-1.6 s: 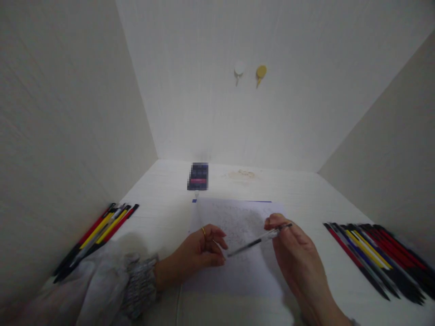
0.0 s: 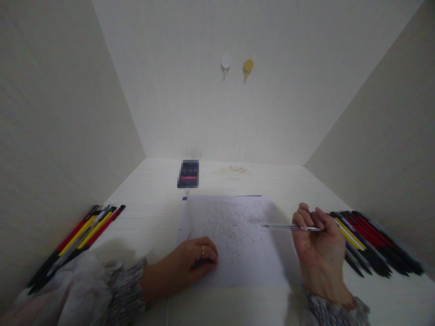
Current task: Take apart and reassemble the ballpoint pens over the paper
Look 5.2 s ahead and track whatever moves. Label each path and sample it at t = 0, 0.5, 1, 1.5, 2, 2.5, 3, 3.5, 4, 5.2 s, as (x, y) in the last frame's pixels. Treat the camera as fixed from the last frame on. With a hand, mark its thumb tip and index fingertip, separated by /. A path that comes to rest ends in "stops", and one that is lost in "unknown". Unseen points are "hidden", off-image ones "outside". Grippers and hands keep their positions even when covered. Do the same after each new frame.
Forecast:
clear and silver ballpoint pen: (294, 227) (293, 217) (277, 238) (278, 235) (281, 230) (289, 230) (288, 233) (301, 234) (356, 231) hidden
right hand: (319, 210)/(323, 225) (284, 210)/(284, 212) (255, 229)/(260, 241) (257, 230)/(263, 241) (263, 224)/(269, 235) (268, 217)/(271, 229) (266, 219)/(269, 230) (276, 220)/(274, 225) (347, 213)/(334, 220) unknown

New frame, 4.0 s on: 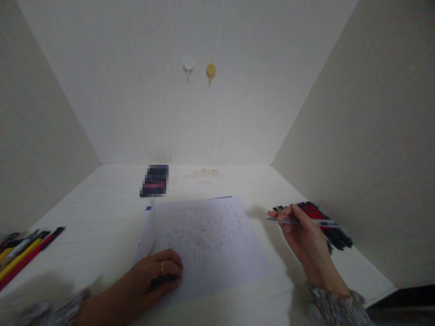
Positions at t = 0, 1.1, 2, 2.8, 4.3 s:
red ballpoint pen barrel: (33, 254) (33, 254) (33, 254) hidden (181, 250)
left hand: (177, 281)/(184, 286) (176, 280)/(182, 285) (176, 281)/(183, 286) (51, 244)/(67, 236) (182, 265)/(187, 261)

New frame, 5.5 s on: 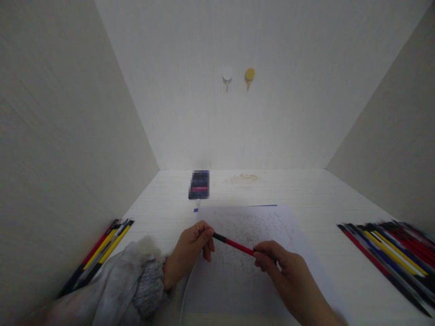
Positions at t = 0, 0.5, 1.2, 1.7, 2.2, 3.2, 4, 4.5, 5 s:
red ballpoint pen barrel: (241, 248) (241, 251) (243, 261) (249, 242) (249, 242) (248, 250) (249, 250) (245, 247) (240, 245)
black pen grip and tip section: (219, 237) (218, 240) (218, 248) (221, 238) (223, 237) (223, 240) (224, 240) (223, 239) (222, 237)
left hand: (213, 229)/(212, 238) (213, 230)/(211, 241) (215, 233)/(208, 251) (215, 232)/(213, 241) (217, 236)/(216, 234) (217, 238)/(213, 236) (217, 238)/(213, 237) (216, 236)/(213, 236) (214, 234)/(211, 234)
right hand: (258, 254)/(253, 256) (258, 260)/(254, 259) (268, 286)/(251, 275) (275, 239)/(266, 257) (273, 241)/(264, 239) (267, 240)/(258, 257) (263, 248)/(262, 257) (265, 239)/(259, 251) (262, 236)/(259, 242)

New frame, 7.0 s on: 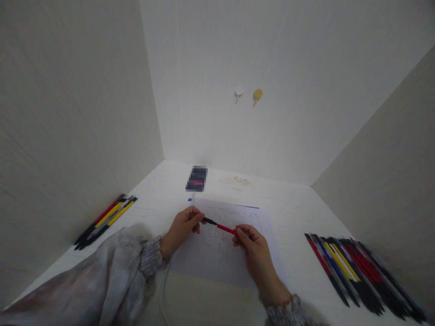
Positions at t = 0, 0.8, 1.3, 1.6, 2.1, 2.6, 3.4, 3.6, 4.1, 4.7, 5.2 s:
red ballpoint pen barrel: (228, 230) (251, 268) (262, 293) (264, 319) (277, 304) (292, 307) (284, 290) (292, 307) (317, 321) stops
black pen grip and tip section: (209, 221) (203, 215) (204, 216) (207, 224) (206, 222) (204, 235) (196, 241) (196, 244) stops
thin ink refill: hidden (218, 220) (218, 221) (222, 231) (226, 234) (226, 234) (226, 234) (226, 234) (221, 228) (224, 239) (217, 241)
left hand: (204, 214)/(202, 219) (201, 208)/(197, 210) (203, 207)/(198, 209) (206, 210)/(201, 213) (205, 209)/(200, 212) (208, 218)/(205, 213) (210, 224)/(206, 214) (211, 219)/(209, 215) (214, 216)/(211, 218) (219, 222)/(223, 224) (217, 218)/(216, 224)
right hand: (240, 229)/(237, 229) (254, 229)/(253, 228) (255, 231)/(254, 228) (256, 234)/(253, 229) (259, 233)/(257, 228) (264, 234)/(262, 230) (263, 240)/(259, 242) (258, 234)/(254, 234) (230, 233)/(228, 230) (227, 237)/(225, 240) (217, 243)/(214, 246)

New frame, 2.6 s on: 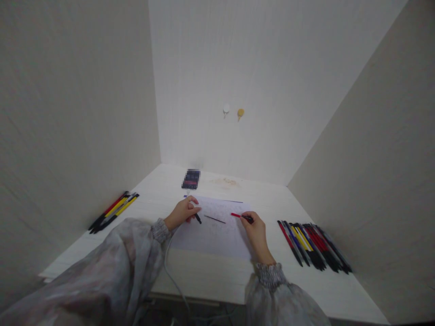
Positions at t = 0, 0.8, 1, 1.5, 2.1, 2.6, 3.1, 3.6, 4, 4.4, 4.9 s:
red ballpoint pen barrel: (239, 216) (241, 220) (241, 220) (248, 219) stops
left hand: (201, 208)/(198, 205) (202, 213)/(199, 206) (203, 208)/(201, 206) (205, 206)/(203, 208) (210, 208)/(213, 211) (208, 206)/(207, 212) (208, 215)/(201, 220) (205, 220)/(200, 222) (207, 218)/(201, 220) (199, 211)/(193, 213) (197, 217)/(193, 217)
right hand: (243, 217)/(242, 216) (243, 224)/(241, 226) (239, 219)/(237, 219) (218, 220)/(217, 219) (216, 220)/(214, 223) (208, 224)/(205, 227) (219, 219)/(218, 223) (218, 222)/(219, 225) (227, 213)/(225, 210) (227, 217)/(225, 218) (231, 223)/(225, 224)

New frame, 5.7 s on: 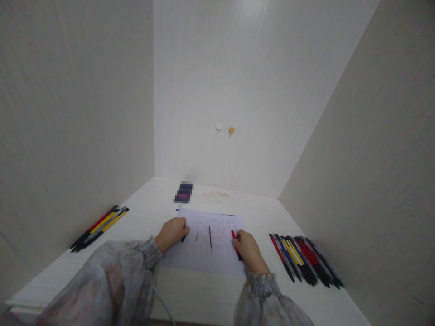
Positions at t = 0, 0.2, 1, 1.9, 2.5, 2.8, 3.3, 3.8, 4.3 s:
thin ink refill: (210, 237) (210, 237) (210, 237) (217, 230) (208, 227) (204, 223) (199, 228) (200, 229) (204, 225)
small metal pen spring: (197, 236) (197, 236) (197, 236) (198, 236) (197, 219) (196, 212) (197, 217) (200, 220) (204, 216)
left hand: (188, 228)/(184, 230) (189, 224)/(183, 227) (177, 206)/(173, 214) (199, 237)/(196, 235) (197, 218)/(198, 219) (194, 211)/(196, 210) (197, 213)/(197, 213) (200, 217)/(201, 219) (201, 220)/(202, 216)
right hand: (236, 238)/(236, 239) (239, 230)/(239, 234) (258, 223)/(255, 229) (211, 239)/(210, 237) (213, 236)/(210, 235) (206, 232)/(203, 237) (202, 237)/(198, 241) (203, 236)/(200, 239) (206, 232)/(204, 234)

